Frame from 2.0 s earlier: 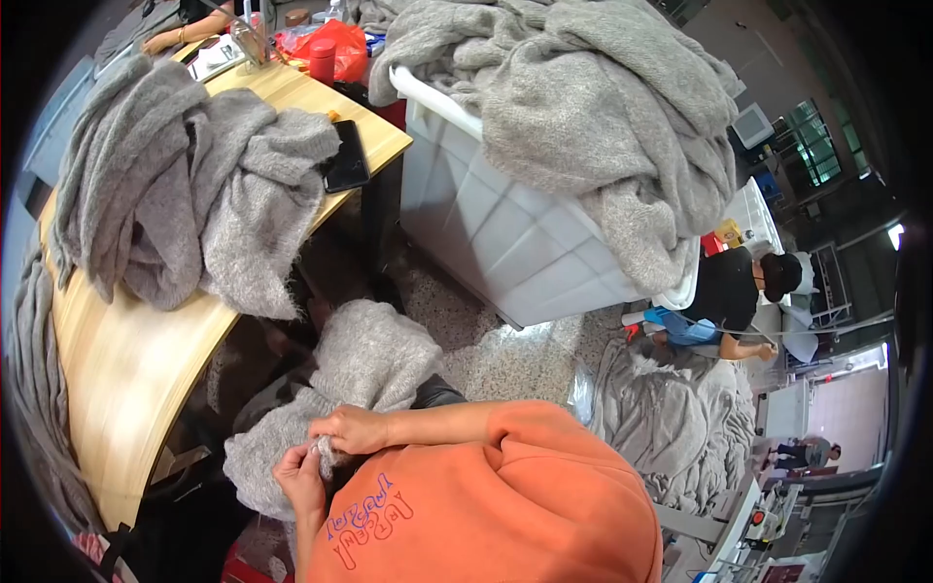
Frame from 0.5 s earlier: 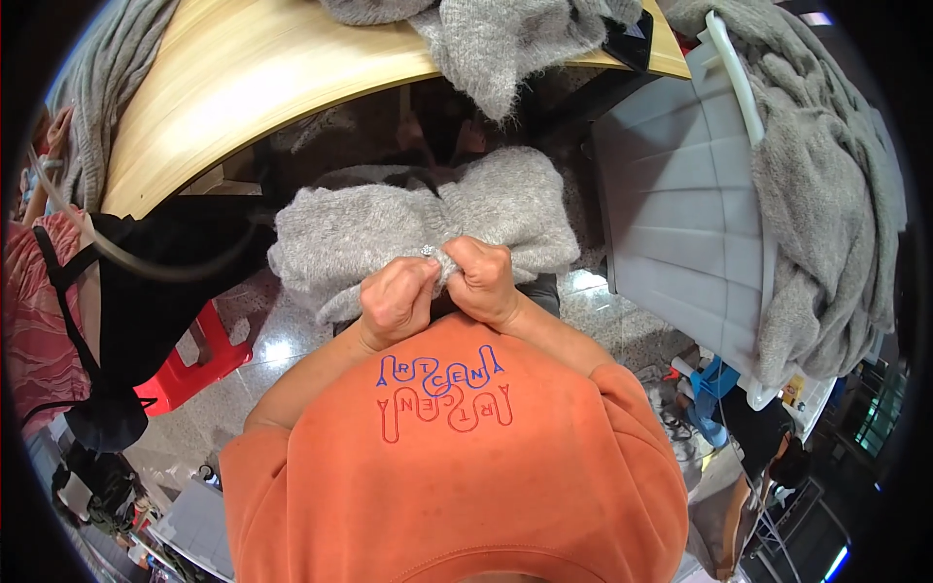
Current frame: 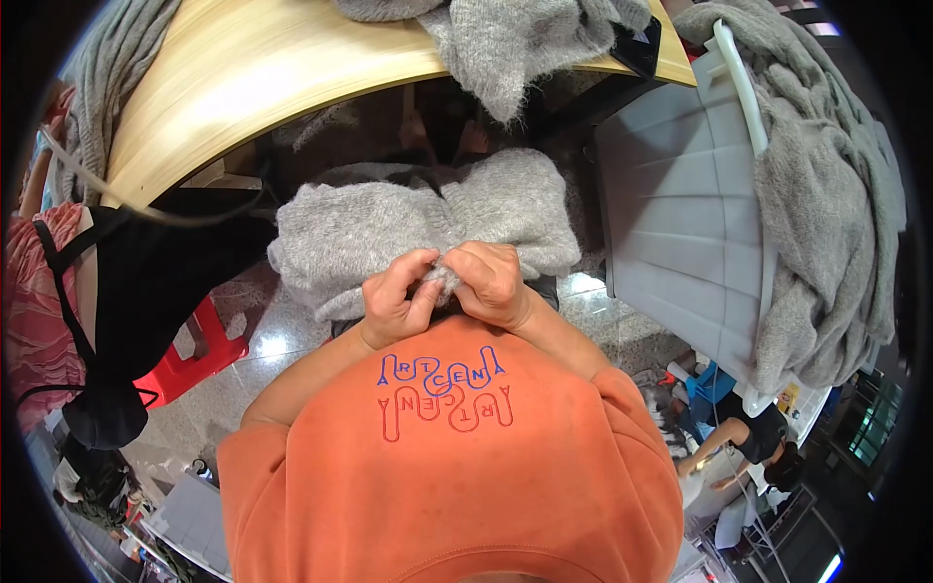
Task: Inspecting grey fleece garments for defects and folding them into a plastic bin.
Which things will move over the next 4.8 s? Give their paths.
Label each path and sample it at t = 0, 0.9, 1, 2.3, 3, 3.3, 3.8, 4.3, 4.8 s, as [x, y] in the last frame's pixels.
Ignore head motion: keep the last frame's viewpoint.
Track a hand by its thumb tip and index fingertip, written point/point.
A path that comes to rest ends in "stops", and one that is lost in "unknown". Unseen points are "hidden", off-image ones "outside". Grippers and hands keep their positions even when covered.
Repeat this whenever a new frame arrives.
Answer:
grey fleece cardigan: [423, 230] [422, 239] [420, 238] [851, 145] stops
grey fleece cardigan: [382, 9] [382, 9] [382, 9] [382, 9] outside outside hidden [369, 332] [254, 300]
left hand: [437, 279]/[433, 269] [363, 288]/[346, 231] [356, 284]/[334, 231] [838, 193]/[826, 143] outside unknown
right hand: [462, 274]/[448, 259] [502, 257]/[499, 214] [511, 260]/[513, 215] [537, 273]/[542, 269] [519, 268]/[530, 266] [523, 263]/[534, 265] [518, 257]/[529, 256] [606, 303]/[539, 201] [489, 236]/[524, 194]

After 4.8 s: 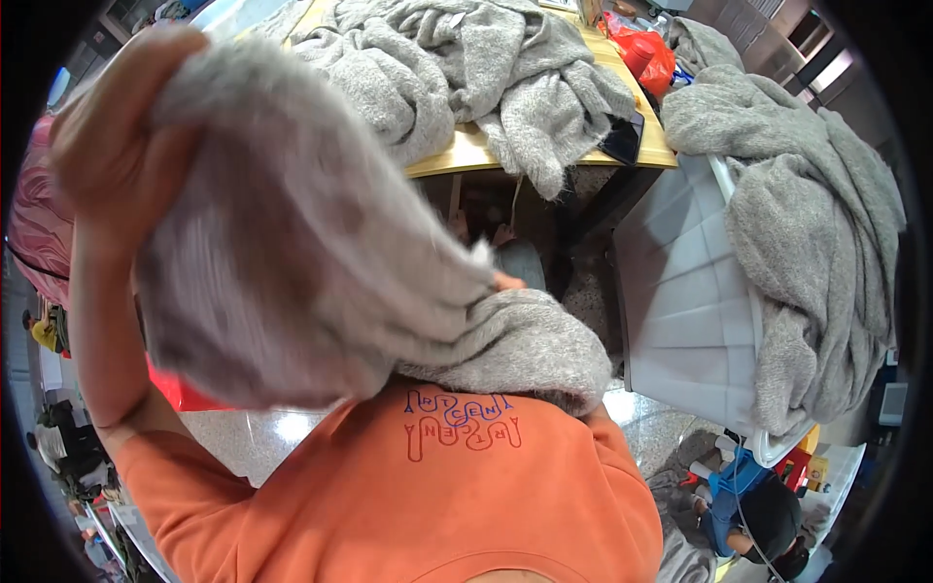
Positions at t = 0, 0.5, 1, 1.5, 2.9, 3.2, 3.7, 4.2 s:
grey fleece cardigan: [328, 255] [447, 285] [443, 313] [442, 295] [449, 287] [444, 292] [444, 292] [444, 284]
left hand: [183, 97]/[181, 41] [259, 269]/[259, 254] [317, 378]/[314, 369] [431, 348]/[422, 338] [381, 282]/[396, 280] [405, 268]/[419, 251] [382, 323]/[388, 288] [441, 312]/[443, 301]
right hand: [496, 283]/[526, 255] [587, 353]/[580, 338] [499, 311]/[495, 281] [434, 271]/[418, 253] [537, 295]/[548, 280] [480, 328]/[472, 303] [483, 313]/[468, 297] [454, 308]/[452, 290]

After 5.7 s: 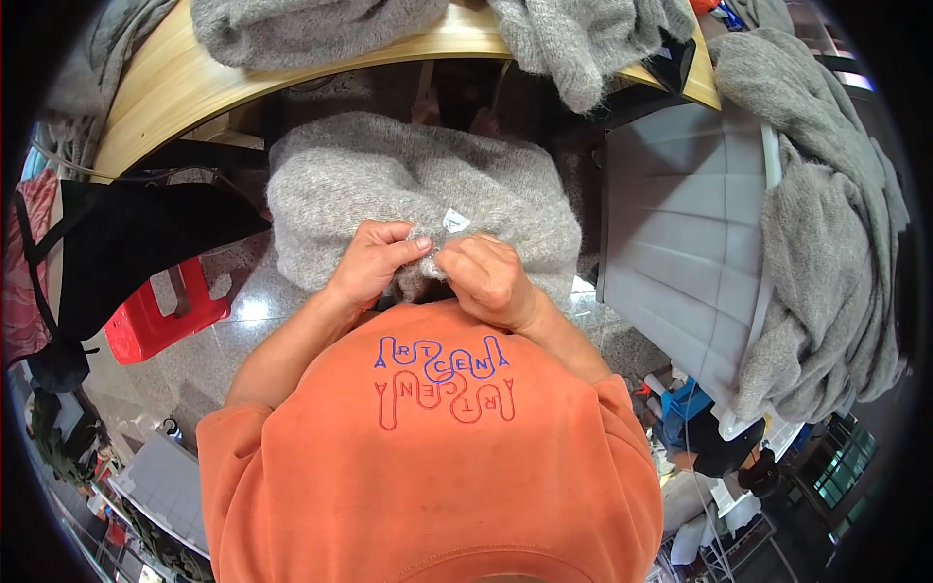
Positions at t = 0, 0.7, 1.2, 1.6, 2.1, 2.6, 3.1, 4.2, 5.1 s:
left hand: [428, 240]/[416, 260] [424, 251]/[427, 246] [410, 262]/[413, 258] [406, 256]/[414, 251] [401, 251]/[410, 241] [410, 224]/[410, 221] [433, 259]/[435, 259] [430, 247]/[436, 248] [416, 237]/[420, 232]
right hand: [448, 274]/[444, 266] [447, 262]/[447, 252] [446, 261]/[431, 260] [430, 265]/[425, 254] [435, 244]/[439, 242] [478, 219]/[474, 208] [430, 243]/[432, 243] [448, 269]/[448, 259] [436, 239]/[437, 231]

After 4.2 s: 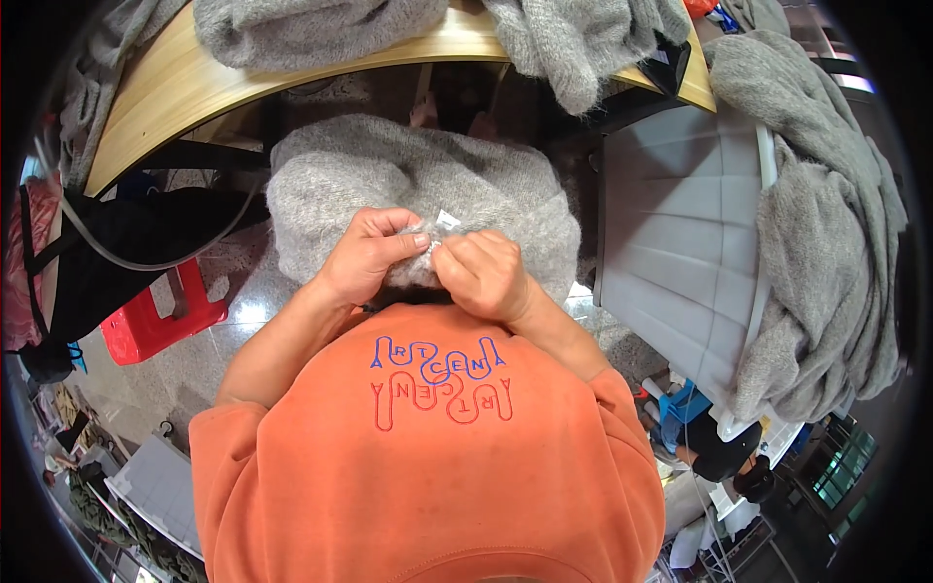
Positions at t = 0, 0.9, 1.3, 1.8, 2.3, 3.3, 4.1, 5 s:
left hand: [426, 248]/[432, 249] [412, 239]/[416, 234] [409, 242]/[413, 237] [407, 231]/[409, 224] [413, 245]/[420, 239] [418, 247]/[418, 243] [420, 257]/[425, 252] [433, 245]/[439, 241]
right hand: [444, 270]/[444, 259] [432, 241]/[433, 232] [435, 247]/[434, 244] [440, 237]/[439, 237] [447, 239]/[442, 235] [436, 245]/[433, 241] [437, 241]/[436, 239] [454, 271]/[446, 259]

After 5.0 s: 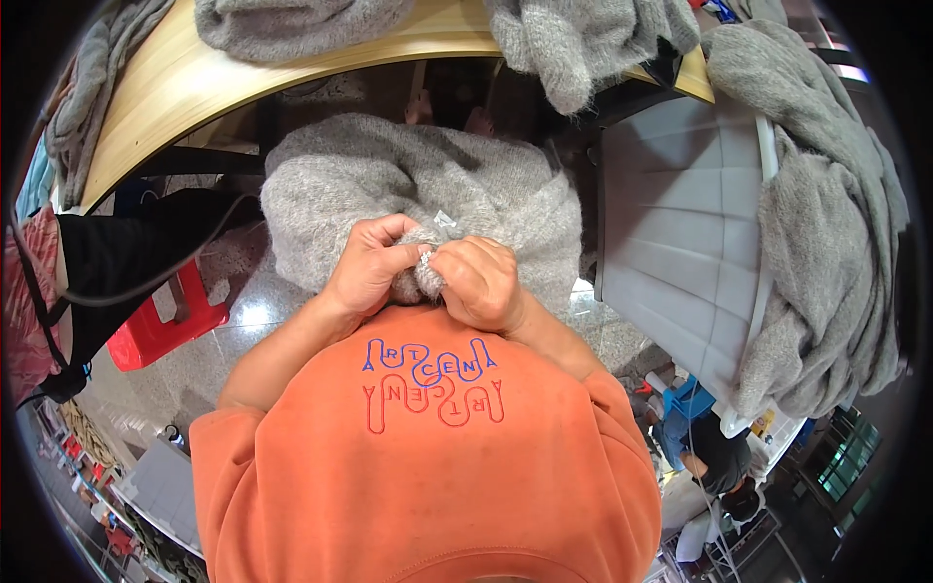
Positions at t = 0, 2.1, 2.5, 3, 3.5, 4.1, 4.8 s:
grey fleece cardigan: [420, 192] [416, 189] [410, 196] [508, 219] [500, 217] [461, 199] [448, 185]
left hand: [425, 246]/[430, 241] [407, 237]/[404, 236] [387, 235]/[385, 231] [375, 233]/[375, 230] [381, 238]/[380, 234] [395, 250]/[399, 247] [397, 245]/[402, 247]
right hand: [447, 271]/[437, 260] [443, 250]/[429, 240] [471, 230]/[460, 210] [396, 252]/[404, 239] [412, 251]/[416, 247] [412, 250]/[416, 248] [434, 246]/[433, 225]

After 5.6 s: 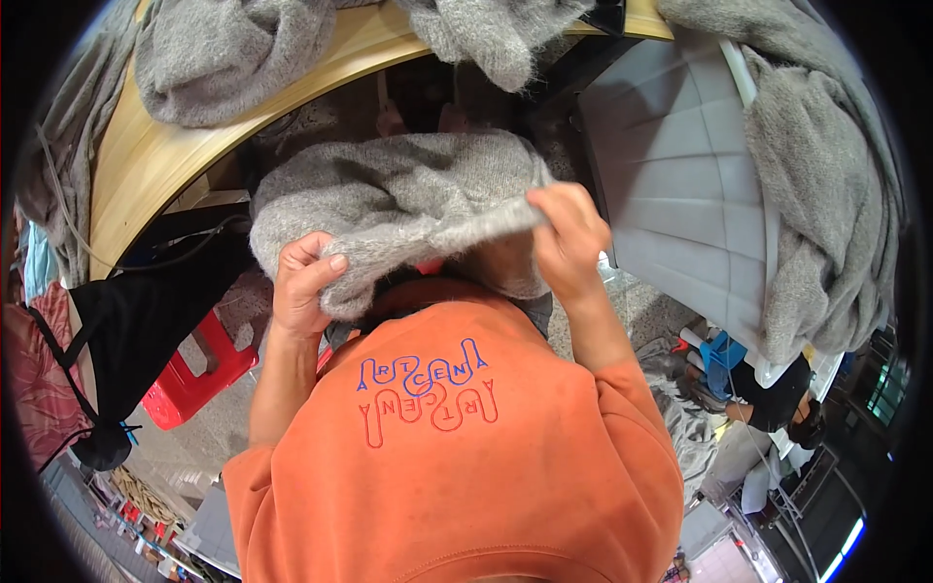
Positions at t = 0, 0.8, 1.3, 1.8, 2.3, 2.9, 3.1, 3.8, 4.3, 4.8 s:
left hand: [336, 259]/[341, 253] [414, 248]/[420, 250] [408, 246]/[409, 237] [397, 251]/[399, 246] [388, 251]/[392, 247] [386, 257]/[389, 253] [385, 260]/[389, 255] [391, 271]/[390, 266] [394, 270]/[395, 266] [380, 277]/[365, 232]
right hand: [546, 217]/[531, 198] [447, 261]/[434, 252] [435, 249]/[421, 241] [427, 250]/[409, 239] [424, 252]/[418, 249] [419, 261]/[422, 259] [417, 261]/[423, 260] [424, 273]/[407, 266] [430, 256]/[417, 248] [463, 259]/[442, 243]

